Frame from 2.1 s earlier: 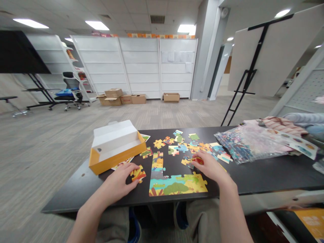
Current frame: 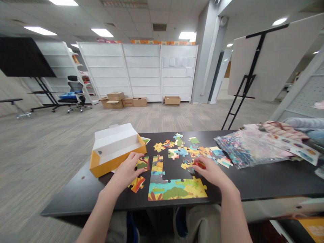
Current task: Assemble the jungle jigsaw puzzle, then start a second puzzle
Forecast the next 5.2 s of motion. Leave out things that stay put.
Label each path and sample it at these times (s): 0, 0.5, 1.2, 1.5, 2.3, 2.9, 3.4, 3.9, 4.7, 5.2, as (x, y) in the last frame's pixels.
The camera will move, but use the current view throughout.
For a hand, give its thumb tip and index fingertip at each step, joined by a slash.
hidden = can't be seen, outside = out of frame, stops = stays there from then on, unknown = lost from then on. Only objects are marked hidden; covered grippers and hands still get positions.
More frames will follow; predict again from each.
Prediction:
green, yellow and red puzzle piece: (143, 163) (147, 158) (169, 168) (172, 160) (198, 139) (203, 140) hidden hidden (204, 141) (204, 141)
turquoise hippo puzzle piece: hidden hidden hidden hidden hidden hidden hidden (194, 148) (170, 163) (167, 163)
left hand: (144, 167)/(144, 157) (145, 157)/(142, 152) (168, 162)/(167, 157) (171, 159)/(170, 153) (188, 190)/(184, 178) (187, 191)/(184, 178) (186, 202)/(184, 183) (177, 180)/(178, 175) (166, 161)/(162, 150) (161, 162)/(161, 162)
right hand: (194, 165)/(194, 165) (195, 164)/(194, 164) (176, 163)/(173, 161) (175, 163)/(173, 155) (199, 137)/(199, 136) (209, 139)/(207, 138) (200, 139)/(201, 141) (195, 152)/(199, 147) (161, 157)/(164, 157) (167, 158)/(166, 154)

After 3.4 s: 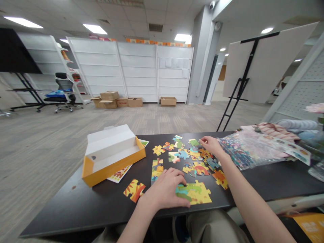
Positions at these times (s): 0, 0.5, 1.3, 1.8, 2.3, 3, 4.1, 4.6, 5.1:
turquoise hippo puzzle piece: hidden (195, 150) (173, 168) (169, 168) (169, 177) (166, 176) stops
left hand: (191, 210)/(188, 188) (180, 185)/(181, 180) (169, 166)/(164, 154) (163, 167)/(163, 166) (161, 184)/(160, 183) (159, 178)/(158, 179) (163, 184)/(163, 177) (164, 183)/(162, 178) (165, 173)/(161, 179)
right hand: (200, 141)/(201, 143) (196, 155)/(199, 149) (164, 162)/(166, 161) (169, 163)/(167, 158) (166, 172)/(165, 167) (166, 164)/(169, 163) (181, 148)/(182, 152) (188, 142)/(188, 145) (222, 140)/(220, 142)

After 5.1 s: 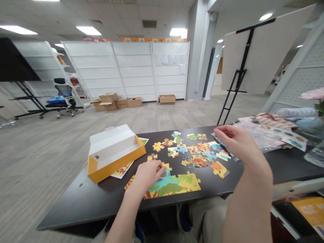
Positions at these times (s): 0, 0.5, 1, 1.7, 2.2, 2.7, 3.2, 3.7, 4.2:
left hand: (164, 167)/(160, 173) (162, 168)/(160, 173) (163, 170)/(160, 172) (162, 173)/(161, 173) (162, 171)/(161, 171) (151, 166)/(150, 169) (131, 166)/(131, 166) (151, 175)/(151, 174) (180, 174)/(177, 171)
right hand: (215, 132)/(214, 134) (217, 145)/(214, 146) (207, 153)/(210, 150) (216, 153)/(215, 149) (197, 154)/(197, 151) (198, 162)/(194, 155) (197, 163)/(194, 155) (199, 161)/(198, 154) (197, 162)/(196, 156)

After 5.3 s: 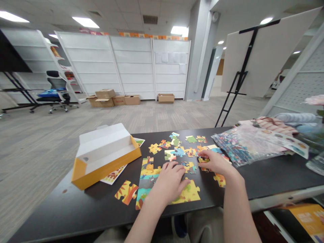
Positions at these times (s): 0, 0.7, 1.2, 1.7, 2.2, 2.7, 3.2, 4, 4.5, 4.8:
light blue elephant puzzle piece: hidden hidden hidden (218, 160) (216, 157) (230, 146) (237, 147) (181, 173) (165, 162) (164, 161)
left hand: (190, 180)/(187, 173) (180, 175)/(178, 167) (178, 174)/(175, 168) (175, 173)/(174, 168) (181, 176)/(182, 171) (180, 174)/(181, 170) (177, 173)/(178, 169) (176, 167)/(176, 163) (160, 158)/(158, 154) (158, 157)/(156, 152)
right hand: (201, 164)/(198, 157) (196, 158)/(195, 157) (196, 157)/(195, 159) (226, 148)/(219, 143) (215, 161)/(217, 156) (232, 141)/(237, 138) (241, 140)/(248, 139) (180, 171)/(185, 168) (218, 159)/(221, 160) (220, 177)/(221, 167)

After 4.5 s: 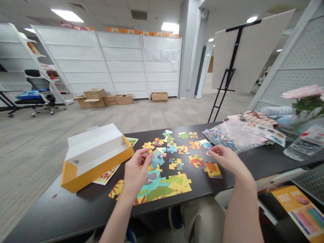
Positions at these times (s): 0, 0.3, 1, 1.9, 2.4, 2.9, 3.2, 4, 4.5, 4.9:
light blue elephant puzzle piece: (157, 159) (156, 158) (155, 158) (152, 160) (140, 161) (145, 159) (141, 160) (119, 170) (124, 173) (123, 172)
yellow and blue-grey puzzle piece: (176, 164) (176, 164) (176, 164) (176, 164) (176, 164) (176, 164) (176, 164) (176, 163) (174, 163) (166, 167)
left hand: (152, 155)/(150, 151) (151, 154)/(148, 150) (150, 153)/(147, 149) (148, 156)/(146, 153) (135, 157)/(135, 155) (140, 159)/(135, 156) (136, 158)/(131, 158) (113, 172)/(111, 170) (128, 170)/(129, 169) (156, 174)/(160, 169)
right hand: (208, 152)/(211, 153) (210, 169)/(212, 160) (208, 169)/(207, 160) (197, 165)/(195, 157) (191, 161)/(194, 154) (189, 159)/(191, 151) (190, 159)/(191, 152) (177, 166)/(175, 159) (174, 163)/(175, 161) (168, 166)/(170, 164)

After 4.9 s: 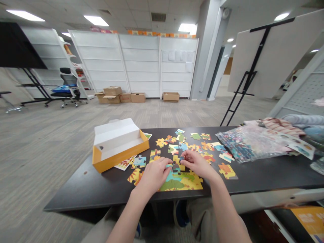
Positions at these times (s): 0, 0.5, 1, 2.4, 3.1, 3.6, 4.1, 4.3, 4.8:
yellow and blue-grey puzzle piece: (179, 163) (179, 164) (180, 167) (182, 170) stops
yellow patterned puzzle piece: (194, 148) (194, 148) (194, 148) (194, 148) (188, 151) (179, 156) (175, 158) stops
left hand: (169, 168)/(172, 164) (168, 169)/(171, 167) (173, 171)/(174, 169) (180, 177)/(178, 176) (181, 178)/(179, 175) (181, 178)/(177, 169) (182, 179)/(180, 168) stops
right hand: (180, 162)/(182, 160) (180, 162)/(179, 159) (181, 167)/(179, 162) (193, 150)/(196, 146) (189, 151)/(190, 143) (180, 155)/(175, 150) (177, 156)/(173, 152) (176, 156)/(174, 152) (178, 155)/(175, 152)

